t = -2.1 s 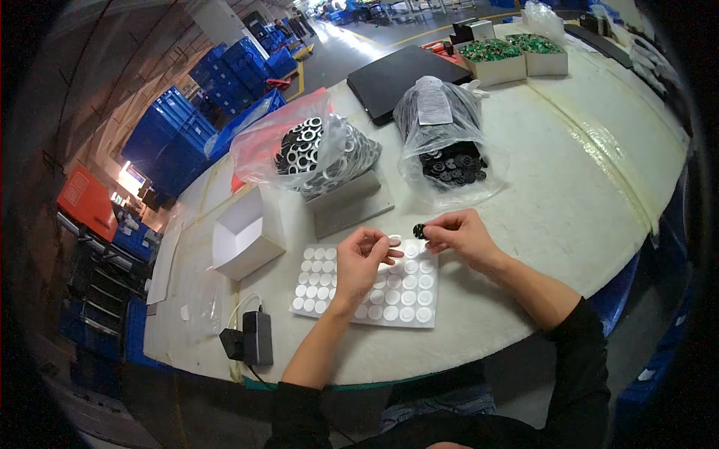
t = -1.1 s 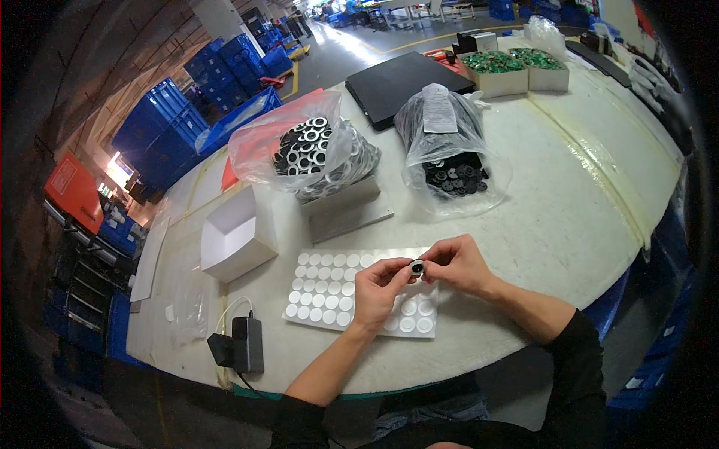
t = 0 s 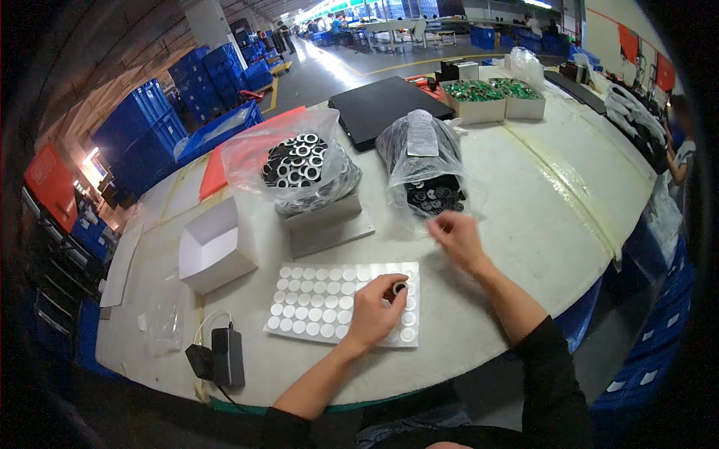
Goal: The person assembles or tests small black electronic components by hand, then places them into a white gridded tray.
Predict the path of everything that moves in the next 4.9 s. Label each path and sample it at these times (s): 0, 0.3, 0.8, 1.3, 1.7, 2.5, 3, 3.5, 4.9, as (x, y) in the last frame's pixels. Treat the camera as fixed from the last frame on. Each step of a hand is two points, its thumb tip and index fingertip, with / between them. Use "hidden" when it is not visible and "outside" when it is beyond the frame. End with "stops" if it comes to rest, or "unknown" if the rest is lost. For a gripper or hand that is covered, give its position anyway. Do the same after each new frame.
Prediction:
small black disc: (399, 288) (397, 284) (370, 277) hidden hidden hidden hidden hidden hidden
small black disc: hidden hidden hidden (426, 223) (418, 234) (396, 268) (394, 273) (395, 277) (388, 287)
left hand: (405, 291)/(403, 279) (392, 284)/(392, 281) (370, 277)/(371, 270) (282, 152)/(271, 142) (374, 314)/(369, 305) (371, 342)/(373, 335) (376, 342)/(370, 335) (367, 339)/(366, 334) (382, 293)/(377, 284)
right hand: (429, 224)/(434, 228) (455, 211)/(456, 205) (445, 216)/(444, 209) (433, 229)/(432, 223) (424, 237)/(423, 228) (401, 271)/(398, 266) (399, 277)/(395, 274) (400, 277)/(394, 275) (398, 288)/(390, 283)

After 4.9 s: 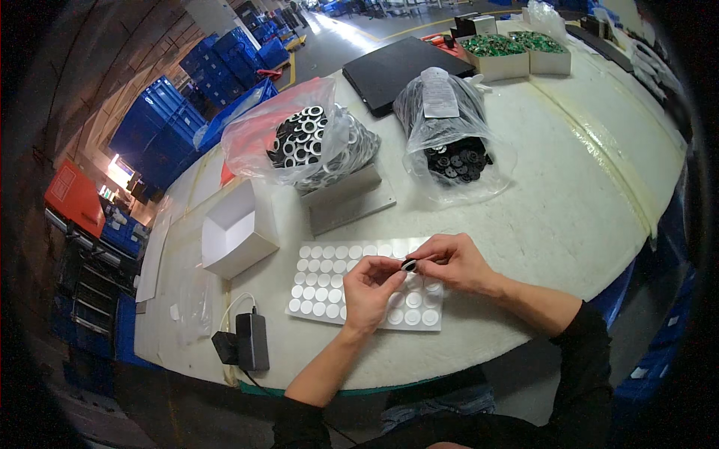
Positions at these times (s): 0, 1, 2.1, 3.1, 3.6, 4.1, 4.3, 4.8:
small black disc: (409, 265) (416, 278) (403, 266) hidden hidden hidden hidden hidden
small black disc: hidden hidden hidden (432, 215) (418, 243) (408, 254) (407, 257) (414, 265)
left hand: (403, 272)/(397, 262) (411, 277)/(410, 271) (402, 268)/(400, 261) (382, 296)/(379, 289) (389, 294)/(386, 291) (399, 260)/(398, 257) (404, 262)/(402, 255) (405, 266)/(407, 262)
right hand: (420, 267)/(411, 261) (419, 276)/(421, 276) (465, 181)/(465, 175) (440, 216)/(440, 207) (424, 246)/(421, 242) (418, 251)/(413, 258) (418, 256)/(412, 261) (422, 265)/(418, 264)

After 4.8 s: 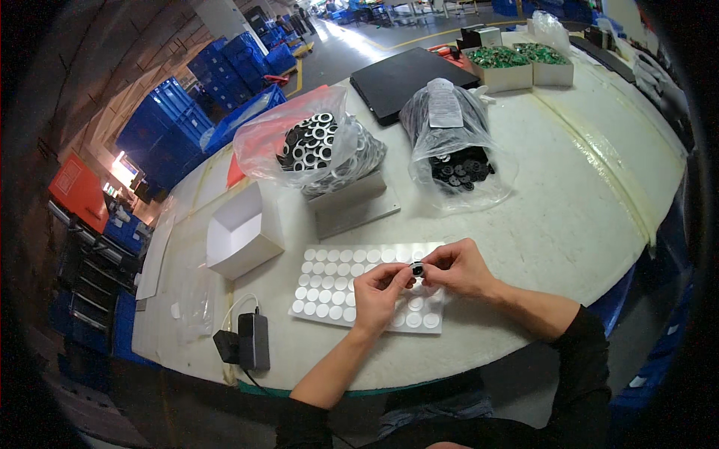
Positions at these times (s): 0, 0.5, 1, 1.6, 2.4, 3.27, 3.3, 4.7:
small black disc: (417, 269) (417, 278) (419, 283) (414, 273) (395, 266) hidden hidden hidden
small black disc: hidden hidden hidden hidden (445, 214) (428, 215) (430, 220) (424, 246)
white adhesive ring: (417, 269) (417, 278) (416, 276) (414, 273) (395, 266) hidden hidden hidden
left hand: (408, 270)/(410, 266) (417, 280)/(421, 270) (419, 288)/(423, 277) (416, 277)/(412, 271) (384, 267)/(389, 261) (383, 278)/(381, 271) (391, 289)/(389, 282) (380, 265)/(383, 264)
right hand: (424, 270)/(421, 269) (425, 281)/(425, 286) (424, 278)/(432, 276) (493, 180)/(493, 166) (447, 222)/(447, 207) (437, 226)/(434, 221) (437, 227)/(435, 223) (432, 244)/(424, 240)

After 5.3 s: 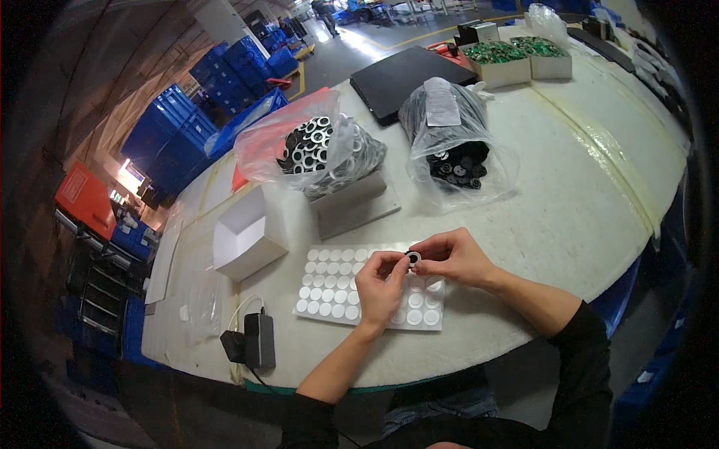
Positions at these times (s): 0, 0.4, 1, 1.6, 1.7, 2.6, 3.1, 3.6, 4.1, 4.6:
small black disc: (412, 257) (414, 264) (418, 264) (419, 277) (423, 272) hidden hidden hidden hidden hidden
small black disc: hidden hidden hidden hidden hidden (462, 193) (421, 242) (424, 236) (410, 256) (430, 224)
white adhesive ring: (413, 258) (414, 264) (418, 264) (419, 277) (423, 272) hidden hidden hidden hidden hidden
left hand: (407, 260)/(403, 256) (409, 271)/(403, 261) (413, 270)/(412, 254) (423, 281)/(424, 268) (425, 278)/(424, 267) (295, 134)/(287, 126) (393, 274)/(389, 271) (407, 270)/(403, 268) (392, 263)/(390, 257) (398, 264)/(393, 258)
right hand: (420, 261)/(412, 253) (422, 265)/(415, 258) (420, 265)/(424, 265) (425, 273)/(435, 272) (434, 247)/(442, 250) (467, 197)/(467, 187) (428, 247)/(426, 239) (430, 240)/(428, 232) (420, 256)/(417, 253) (437, 226)/(437, 225)

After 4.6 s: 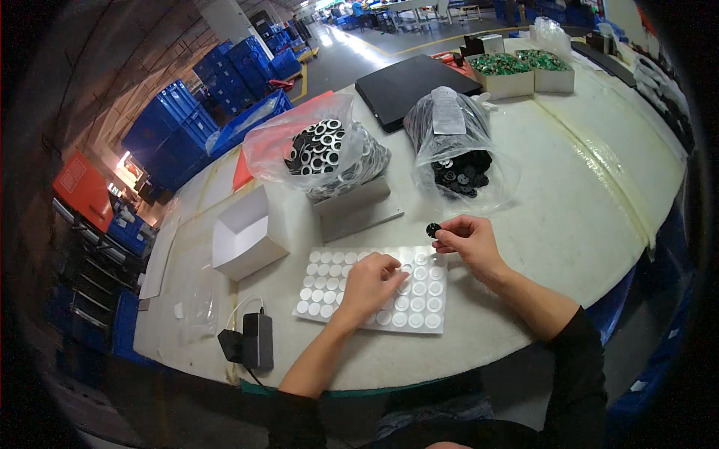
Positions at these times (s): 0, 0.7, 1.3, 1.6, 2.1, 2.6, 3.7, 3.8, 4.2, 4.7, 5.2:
small black disc: (433, 230) (415, 257) (410, 266) (413, 270) (414, 272) (417, 290) (416, 275) (416, 270) (415, 292) (408, 277) hidden
white adhesive ring: hidden (394, 258) (410, 268) (413, 271) (414, 272) (417, 290) (416, 275) (416, 270) (412, 273) (408, 277) hidden
left hand: (399, 268)/(395, 262) (393, 265)/(393, 262) (405, 270)/(401, 264) (406, 276)/(403, 267) (408, 274)/(411, 270) (410, 289)/(415, 282) (412, 279)/(418, 268) (413, 278)/(415, 264) (411, 294)/(418, 287) (403, 279)/(402, 272) (317, 132)/(311, 131)
right hand: (439, 232)/(439, 231) (424, 256)/(423, 255) (419, 270)/(414, 268) (422, 274)/(418, 272) (421, 269)/(421, 268) (421, 287)/(427, 288) (422, 273)/(423, 281) (424, 269)/(424, 277) (423, 291)/(432, 288) (469, 193)/(474, 190) (473, 191)/(481, 197)

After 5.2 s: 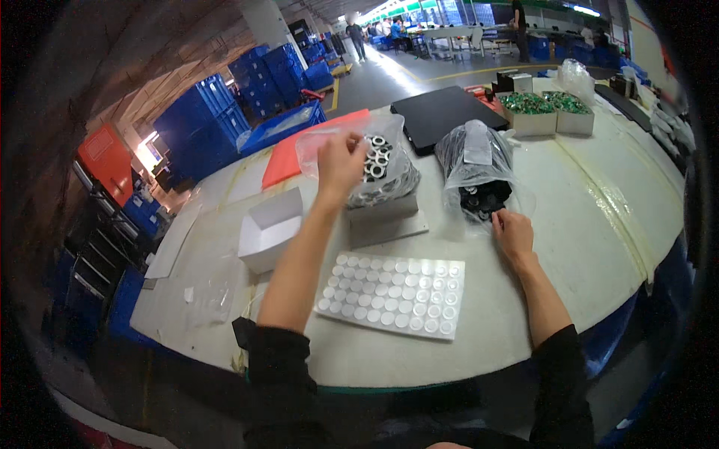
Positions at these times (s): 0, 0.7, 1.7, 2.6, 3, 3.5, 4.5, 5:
small black disc: hidden (466, 239) (438, 265) (436, 273) (438, 279) (445, 278) (444, 281) (446, 292)
left hand: (368, 144)/(361, 142) (429, 273)/(425, 274) (436, 278)/(436, 275) (430, 276)/(433, 273) (432, 281)/(432, 279) (438, 279)/(441, 277) (444, 286)/(443, 281) (440, 292)/(444, 284)
right hand: (494, 217)/(500, 223) (469, 242)/(468, 236) (449, 259)/(442, 264) (445, 275)/(441, 271) (444, 279)/(441, 280) (447, 277)/(448, 276) (446, 282)/(449, 281) (452, 288)/(456, 286)

